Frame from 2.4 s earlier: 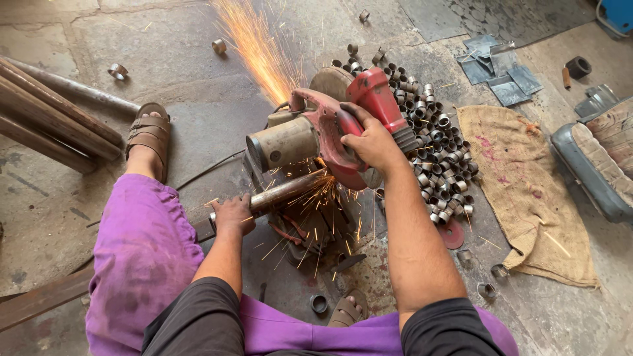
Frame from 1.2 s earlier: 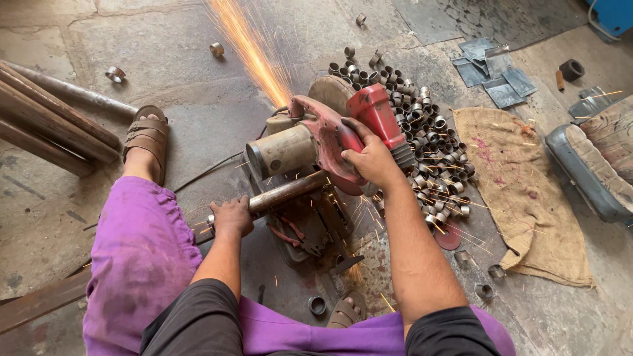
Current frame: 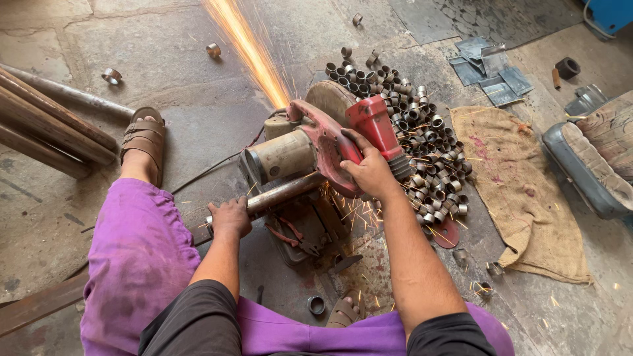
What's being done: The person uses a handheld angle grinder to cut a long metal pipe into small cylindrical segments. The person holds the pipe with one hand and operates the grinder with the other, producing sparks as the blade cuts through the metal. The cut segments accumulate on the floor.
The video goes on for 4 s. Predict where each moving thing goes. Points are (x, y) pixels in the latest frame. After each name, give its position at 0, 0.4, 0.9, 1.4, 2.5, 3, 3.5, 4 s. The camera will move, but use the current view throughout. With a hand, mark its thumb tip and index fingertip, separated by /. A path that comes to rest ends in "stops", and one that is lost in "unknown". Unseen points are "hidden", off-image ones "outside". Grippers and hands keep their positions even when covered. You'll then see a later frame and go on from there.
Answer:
red abrasive cut-off saw: (322, 148) (323, 149) (324, 150) (325, 150) (329, 133) (328, 117) stops
steel pipe: (270, 199) (269, 199) (269, 198) (273, 196) (282, 195) (285, 195) stops
left hand: (242, 218)/(243, 200) (240, 218)/(243, 202) (239, 216)/(243, 199) (256, 216)/(247, 200) (251, 220)/(248, 201) (249, 214)/(245, 196) stops
right hand: (343, 165)/(344, 131) (343, 168)/(344, 133) (343, 170)/(345, 136) (348, 171)/(348, 139) (348, 136)/(342, 99) (343, 107)/(337, 68) (338, 108)/(332, 70) (338, 110)/(332, 71)

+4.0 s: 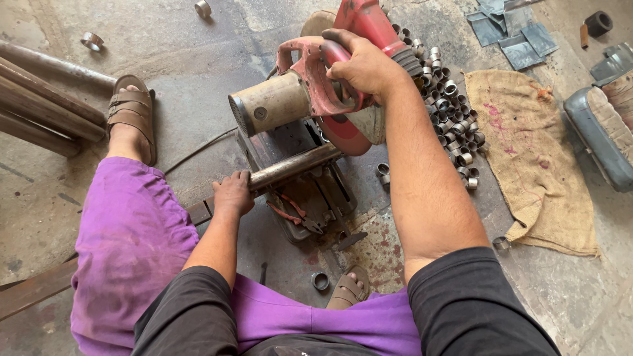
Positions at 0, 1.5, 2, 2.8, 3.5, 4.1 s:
red abrasive cut-off saw: (315, 89) (317, 97) (318, 101) (319, 105) stops
right hand: (332, 79)/(325, 32) (337, 92)/(329, 45) (337, 100)/(331, 56) (337, 101)/(333, 59) (338, 105)/(335, 63) (341, 111)/(338, 70)

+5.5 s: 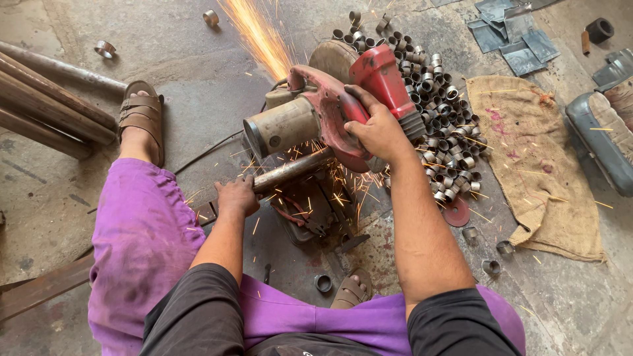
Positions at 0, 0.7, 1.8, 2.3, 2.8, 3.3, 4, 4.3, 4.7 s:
red abrasive cut-off saw: (326, 119) (327, 123) (327, 127) (326, 128) (326, 130) (326, 132) (328, 132) (328, 133) (331, 137)
right hand: (349, 127)/(348, 87) (349, 136)/(349, 96) (349, 146)/(351, 108) (349, 150)/(351, 112) (351, 154)/(353, 117) (351, 155)/(353, 118) (352, 156)/(354, 119) (353, 157)/(354, 120) (353, 163)/(357, 125)

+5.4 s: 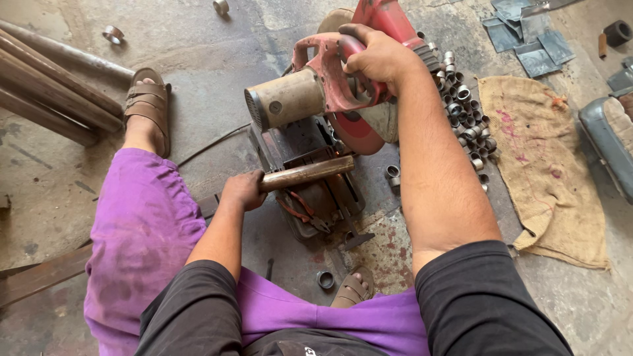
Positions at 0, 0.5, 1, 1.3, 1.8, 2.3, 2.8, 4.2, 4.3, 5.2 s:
red abrasive cut-off saw: (330, 87) (331, 87) (331, 90) (330, 91) (328, 94) (329, 99) (329, 100) (331, 103) stops
left hand: (264, 193)/(259, 180) (268, 187)/(261, 172) (268, 190)/(260, 172) (263, 187)/(260, 164) (261, 189)/(260, 176) stops
right hand: (350, 73)/(343, 26) (351, 76)/(346, 28) (351, 79)/(345, 31) (351, 81)/(345, 33) (350, 87)/(343, 40) (351, 92)/(344, 48) (352, 97)/(345, 54) (352, 102)/(351, 59) (353, 103)/(352, 61) (352, 110)/(352, 68)

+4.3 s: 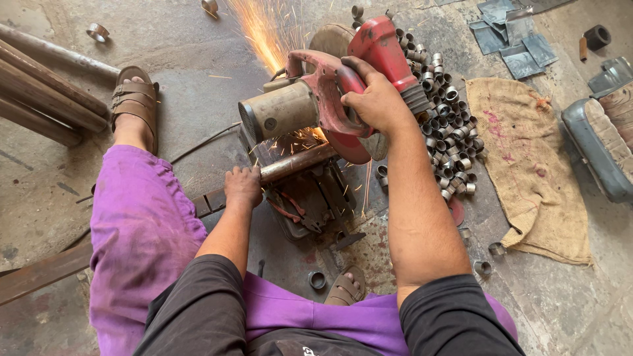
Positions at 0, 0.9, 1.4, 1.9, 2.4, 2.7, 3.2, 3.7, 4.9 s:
red abrasive cut-off saw: (324, 102) (325, 106) (325, 107) (325, 111) (326, 114) (325, 116) (327, 119) (327, 123) (329, 126)
right hand: (345, 101)/(345, 60) (345, 108)/(344, 68) (348, 115)/(349, 75) (349, 121)/(350, 81) (350, 126)/(351, 86) (350, 129)/(352, 91) (350, 136)/(353, 98) (352, 142)/(354, 105) (353, 148)/(357, 112)

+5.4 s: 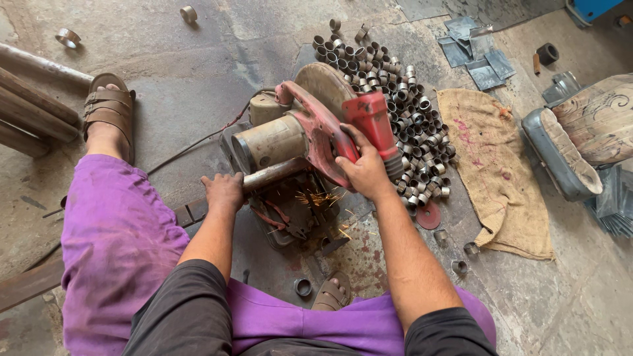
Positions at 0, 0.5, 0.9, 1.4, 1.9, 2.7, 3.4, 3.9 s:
red abrasive cut-off saw: (313, 136) (309, 111) (305, 88) (306, 89) (303, 90) (305, 95) (305, 102) (306, 105)
steel pipe: (273, 173) (273, 171) (276, 169) (285, 166) (282, 166) stops
left hand: (244, 201)/(240, 181) (244, 196)/(235, 178) (249, 192)/(239, 176) (257, 191)/(250, 171) (255, 192)/(247, 174) (254, 188)/(245, 175) stops
right hand: (338, 161)/(342, 127) (335, 114)/(331, 71) (322, 69)/(317, 28) (325, 72)/(321, 29) (323, 72)/(318, 31) (326, 81)/(318, 39) (328, 96)/(322, 56) (329, 104)/(324, 63)

